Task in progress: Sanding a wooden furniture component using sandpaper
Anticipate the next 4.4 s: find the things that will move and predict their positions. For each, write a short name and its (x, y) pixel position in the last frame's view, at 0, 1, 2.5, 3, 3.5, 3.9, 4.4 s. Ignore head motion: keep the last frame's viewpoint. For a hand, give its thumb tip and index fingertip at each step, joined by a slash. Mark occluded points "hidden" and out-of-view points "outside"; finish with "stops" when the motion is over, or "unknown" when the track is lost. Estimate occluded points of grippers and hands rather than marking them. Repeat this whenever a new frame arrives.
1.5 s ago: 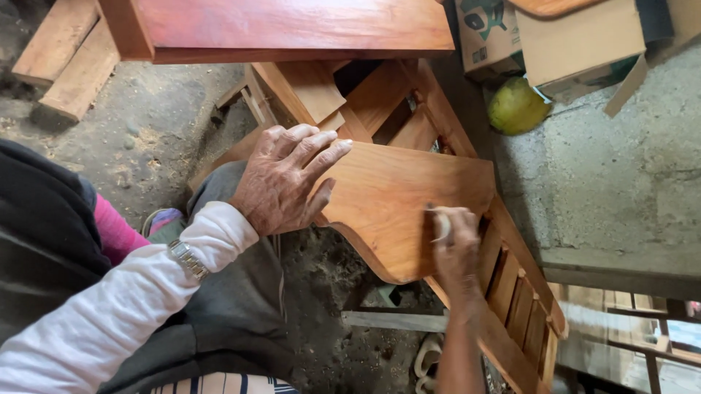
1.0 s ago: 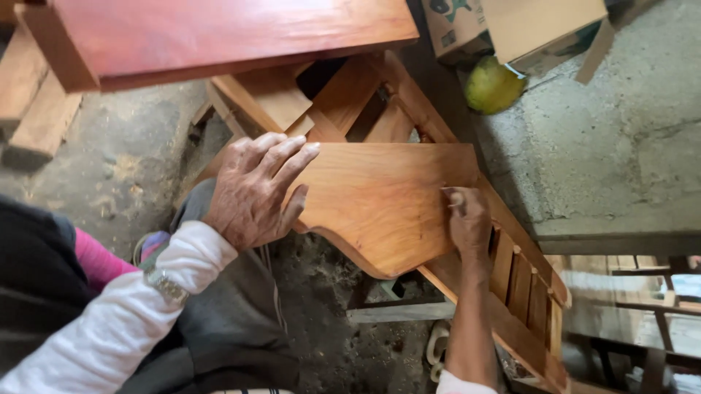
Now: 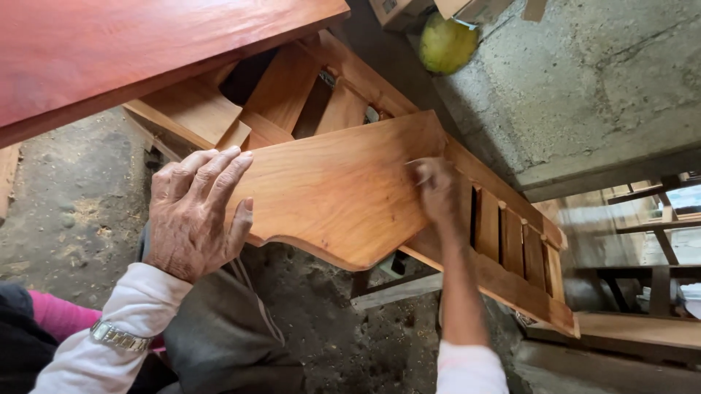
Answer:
curved light wooden panel: (334, 189) (341, 186) (352, 182) stops
folded maroon sandpaper: (416, 173) (350, 243) (346, 261) (361, 249) (357, 256) (421, 201) (427, 186)
right hand: (411, 164)/(406, 170) (345, 255)/(340, 240) (334, 264)/(335, 244) (360, 250)/(366, 230) (359, 260)/(357, 231) (408, 202)/(414, 190) (422, 185)/(423, 178)

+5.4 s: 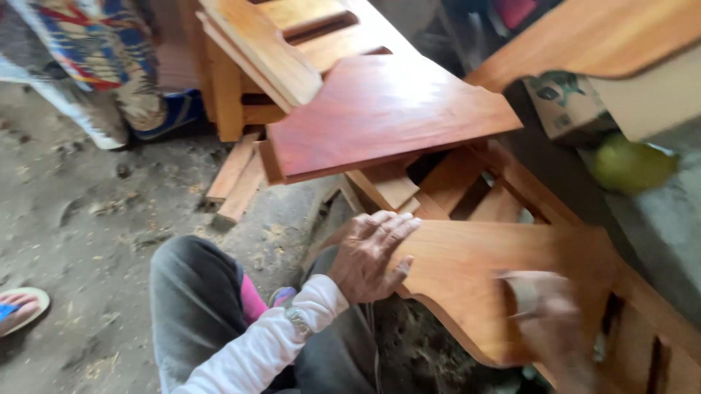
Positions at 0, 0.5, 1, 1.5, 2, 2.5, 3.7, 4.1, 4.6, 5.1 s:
curved light wooden panel: (495, 277) (501, 274) (496, 266) (495, 263) (495, 266) (511, 275) stops
folded maroon sandpaper: (518, 293) (449, 301) (467, 282) (646, 273) (638, 264) (625, 260) (676, 286) (618, 261) stops
left hand: (410, 258)/(416, 219) (411, 258)/(413, 217) (406, 252)/(404, 211) (414, 253)/(415, 207) (418, 293)/(430, 227) (511, 389)/(550, 351) (554, 223)/(562, 175) (541, 300)/(550, 270) (466, 301)/(467, 248) (502, 347)/(486, 273)
right hand: (527, 296)/(516, 277) (450, 312)/(445, 282) (381, 179)/(379, 171) (653, 268)/(644, 266) (654, 267)/(644, 260) (645, 261)/(630, 269) outside/(691, 301) (629, 261)/(622, 259) (615, 279)/(631, 258) (637, 262)/(623, 258)

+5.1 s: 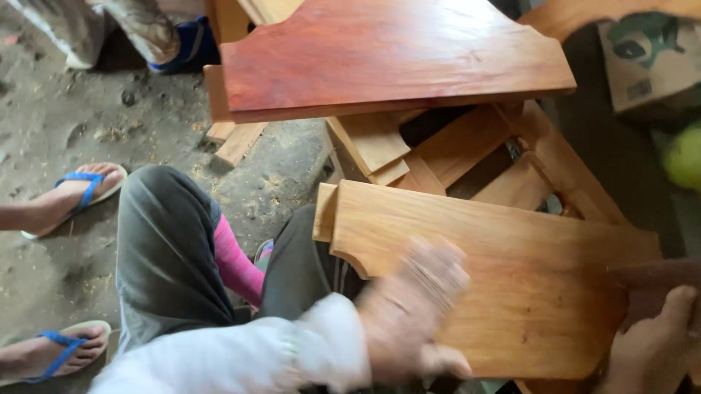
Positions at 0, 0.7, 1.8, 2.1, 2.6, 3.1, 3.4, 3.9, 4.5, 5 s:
curved light wooden panel: (498, 282) (498, 282) (498, 282) (489, 273) (453, 270) (376, 289) (354, 288) (363, 291) (381, 287) (379, 288)
folded maroon sandpaper: (654, 287) (655, 308) (653, 270) (653, 258) (478, 278) (513, 295) (397, 262) (406, 277) (218, 319) (199, 319)
left hand: (463, 368)/(464, 275) (416, 326)/(428, 259) (342, 232)/(328, 181) (348, 196)/(344, 187) (330, 195)/(349, 204) (219, 265)/(256, 261) (193, 270)/(238, 260) (212, 277)/(232, 255) (192, 269)/(234, 249) (188, 271)/(223, 251)
right hand: (685, 289)/(666, 279) outside unknown

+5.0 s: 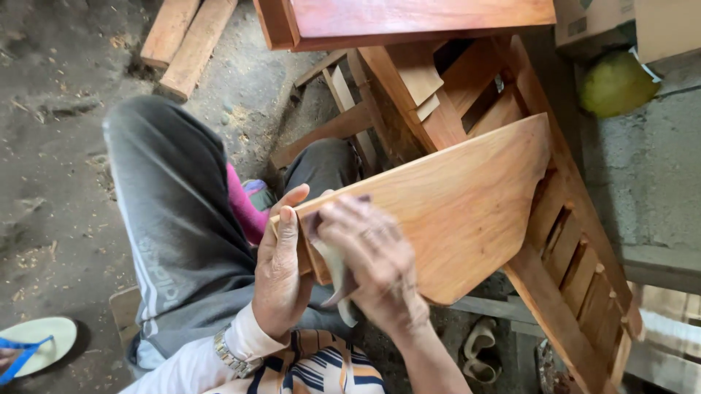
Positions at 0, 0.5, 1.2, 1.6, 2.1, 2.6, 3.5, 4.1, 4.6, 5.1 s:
folded maroon sandpaper: (332, 254) (327, 255) (372, 260) (328, 247) (325, 253) (322, 256) (402, 242) (369, 247) (418, 216) (469, 186)
left hand: (285, 214)/(305, 192) (285, 214)/(305, 191) (288, 212)/(307, 192) (277, 213)/(305, 190) (277, 210)/(306, 187) (277, 204)/(306, 181) (283, 203)/(305, 184) (272, 198)/(305, 184) (272, 197)/(302, 181) (304, 209)/(297, 177)
right hand: (348, 238)/(334, 221) (329, 271)/(324, 233) (370, 260)/(367, 241) (330, 311)/(315, 234) (332, 297)/(309, 241) (330, 301)/(308, 247) (411, 218)/(385, 189) (370, 239)/(357, 200) (408, 203)/(407, 183) (464, 170)/(452, 162)

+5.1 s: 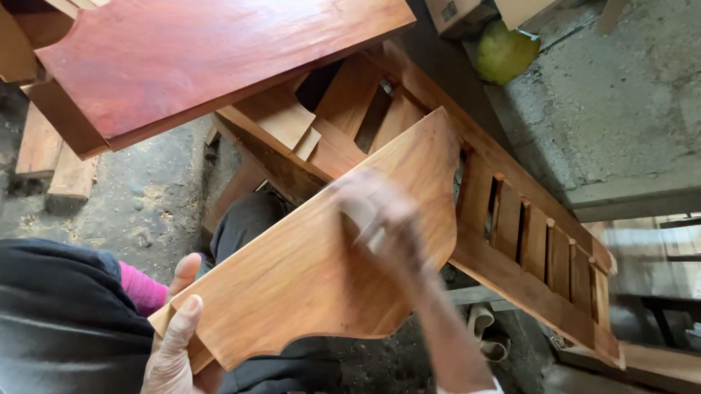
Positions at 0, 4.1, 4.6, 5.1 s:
curved light wooden panel: (334, 254) hidden hidden (320, 249)
folded maroon sandpaper: (361, 217) (404, 195) (422, 193) (427, 207)
right hand: (351, 203)/(335, 199) (402, 204)/(390, 194) (415, 196)/(401, 180) (416, 205)/(413, 200)

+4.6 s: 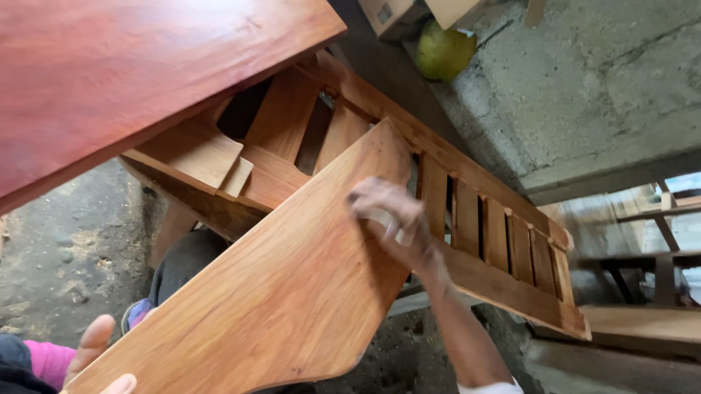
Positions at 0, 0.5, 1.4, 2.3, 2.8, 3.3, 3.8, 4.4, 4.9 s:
folded maroon sandpaper: (375, 214) (381, 229) (383, 237) (347, 261) (338, 300) (338, 324) (355, 321) (417, 263) (414, 270)
right hand: (368, 218)/(351, 204) (370, 228)/(366, 222) (383, 244)/(367, 235) (361, 271)/(361, 296) (339, 304)/(331, 319) (331, 348)/(326, 344) (355, 329)/(360, 352) (421, 262)/(410, 262) (418, 273)/(409, 273)

